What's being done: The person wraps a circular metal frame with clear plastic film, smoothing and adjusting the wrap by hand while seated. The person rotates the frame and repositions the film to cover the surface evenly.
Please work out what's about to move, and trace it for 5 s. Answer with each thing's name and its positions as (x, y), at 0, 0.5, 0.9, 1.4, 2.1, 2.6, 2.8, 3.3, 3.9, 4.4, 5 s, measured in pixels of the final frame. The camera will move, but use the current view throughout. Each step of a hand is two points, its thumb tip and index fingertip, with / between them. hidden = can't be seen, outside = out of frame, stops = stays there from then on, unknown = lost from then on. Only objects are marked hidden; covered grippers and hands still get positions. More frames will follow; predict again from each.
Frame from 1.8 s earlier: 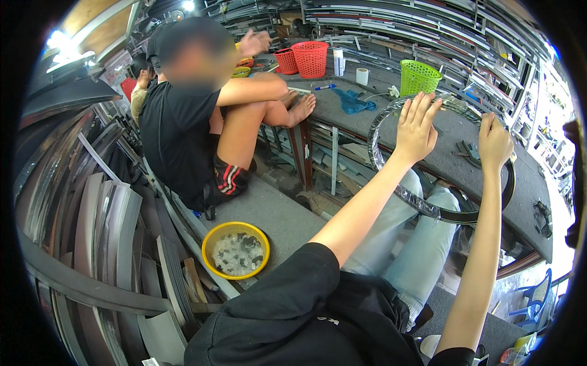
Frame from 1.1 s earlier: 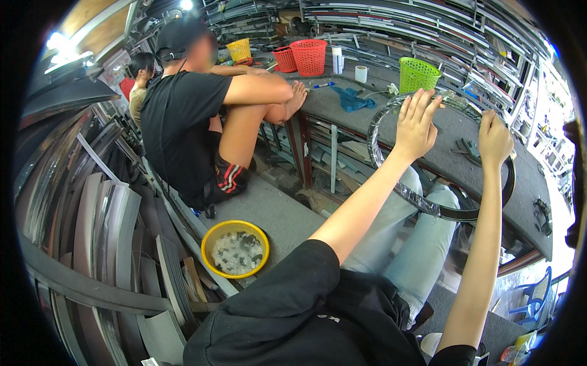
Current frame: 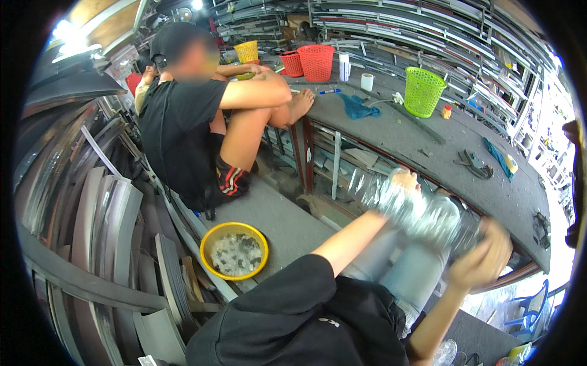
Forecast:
black circular frame wrapped in clear film: (424, 215) (393, 260) (385, 261) (374, 262) (315, 182) (336, 249) (350, 251) (461, 221) (449, 220) (386, 242) (352, 262)
left hand: (418, 186)/(410, 179) (410, 188)/(403, 184) (404, 197)/(400, 195) (385, 191)/(379, 196) (365, 198)/(365, 203) (417, 212)/(410, 216) (426, 248)/(416, 247) (414, 266)/(403, 259) (419, 265)/(407, 259) (420, 259)/(408, 257) (422, 257)/(412, 254)
right hand: (486, 235)/(484, 224) (388, 303)/(393, 311) (375, 306)/(378, 311) (362, 309)/(366, 313) (405, 280)/(406, 273) (400, 281)/(399, 279) (395, 282)/(397, 280) (404, 279)/(402, 273) (401, 282)/(401, 276) stops

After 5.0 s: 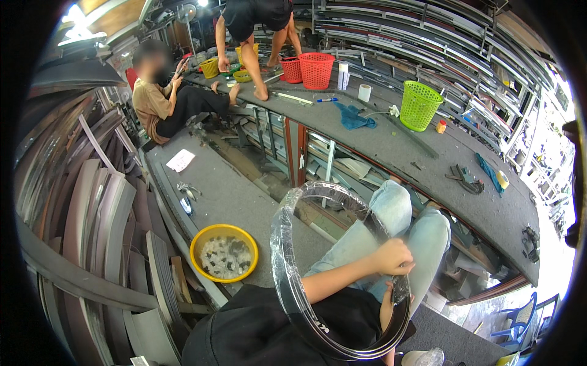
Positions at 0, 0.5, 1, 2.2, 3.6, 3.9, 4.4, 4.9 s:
black circular frame wrapped in clear film: (341, 270) (342, 270) (341, 271) (347, 265) (346, 269) (346, 271) (322, 275) (324, 277)
right hand: (390, 291)/(393, 287) (389, 292)/(391, 287) (390, 290)/(391, 286) (390, 289)/(390, 287) (391, 288)/(391, 286) (391, 289)/(393, 286) (382, 292)/(389, 285) (397, 332)/(417, 322)

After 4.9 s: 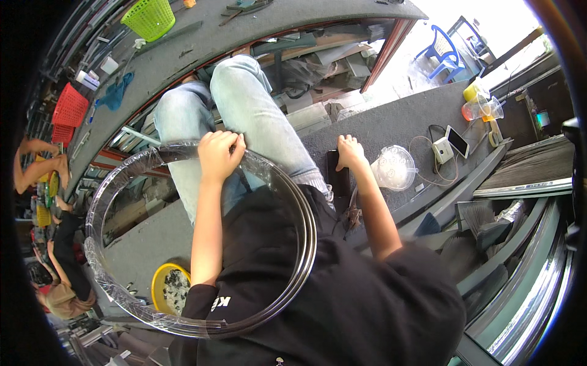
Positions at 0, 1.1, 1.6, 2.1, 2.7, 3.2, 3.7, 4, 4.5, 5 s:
black circular frame wrapped in clear film: (201, 239) (185, 234) (268, 116) (200, 128) (209, 121) (211, 120) (219, 112) stops
left hand: (241, 137)/(235, 144) (244, 146)/(236, 151) (278, 184)/(270, 198) (280, 168)/(283, 178) (279, 162)/(285, 165) (279, 160)/(286, 158) (279, 157)/(287, 150) (278, 155)/(286, 145) (271, 156)/(279, 140) (268, 156)/(277, 135)
right hand: (336, 168)/(342, 142) (250, 190)/(250, 192) (359, 141)/(287, 179) (170, 194)/(171, 201) (204, 172)/(202, 182) (208, 171)/(206, 185) (220, 167)/(214, 181) (221, 168)/(215, 182) (219, 171)/(213, 186) (219, 173)/(212, 188)

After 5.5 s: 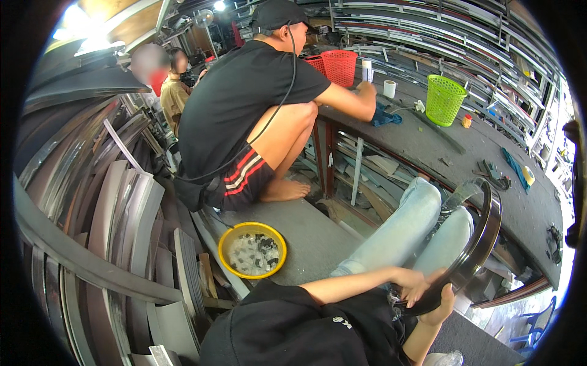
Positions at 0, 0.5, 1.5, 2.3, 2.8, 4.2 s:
left hand: (432, 291)/(442, 289) (429, 293)/(436, 294) (425, 290)/(428, 294) (425, 285)/(425, 291) (426, 283)/(424, 290) (424, 254)/(426, 261)
right hand: (453, 286)/(430, 281) (451, 287)/(428, 282) (451, 292)/(427, 283) (452, 293)/(427, 285) (452, 292)/(428, 285) (468, 222)/(450, 222)

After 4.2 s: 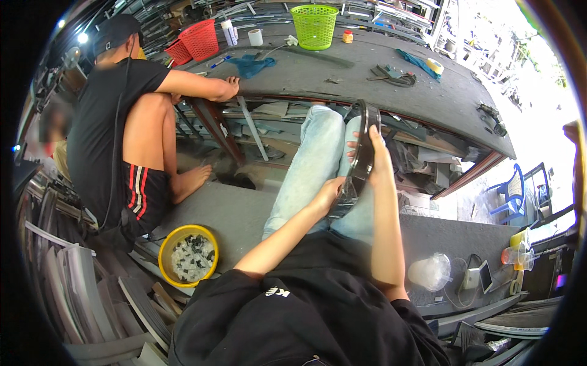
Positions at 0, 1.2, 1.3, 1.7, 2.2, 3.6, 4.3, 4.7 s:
black circular frame wrapped in clear film: (356, 160) (326, 148) (327, 147) (327, 148) (328, 149) (338, 151) (338, 149) (351, 148)
left hand: (344, 177)/(350, 183) (334, 187)/(343, 181) (334, 187)/(343, 181) (327, 188)/(340, 183) (331, 186)/(341, 183) (333, 186)/(344, 182) (335, 185)/(347, 179) (340, 175)/(345, 182)
right hand: (372, 128)/(354, 136) (315, 192)/(309, 196) (316, 192)/(309, 195) (318, 190)/(310, 195) (319, 191)/(311, 196) (326, 188)/(317, 193) (327, 187)/(317, 193) (342, 183)/(336, 183)

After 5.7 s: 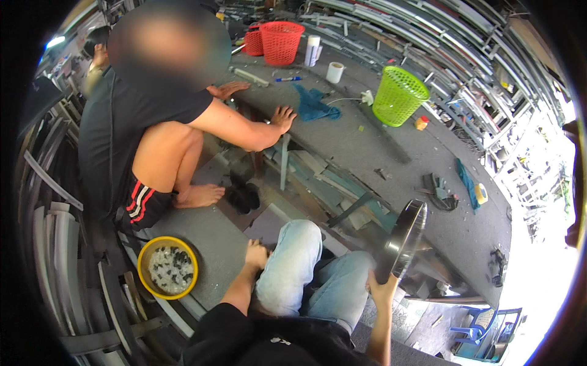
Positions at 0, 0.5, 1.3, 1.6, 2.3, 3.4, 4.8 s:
black circular frame wrapped in clear film: (402, 242) (418, 272) (365, 258) (346, 279) stops
left hand: (272, 253)/(265, 252) (263, 257)/(261, 254) (274, 245)/(272, 245) (313, 257)/(317, 250) (321, 273)/(327, 255) (323, 277)/(333, 262) (323, 278)/(333, 261)
right hand: (372, 269)/(372, 277) (372, 284)/(371, 288) (352, 297)/(345, 297) (378, 298)/(367, 296) (370, 294)/(362, 283) stops

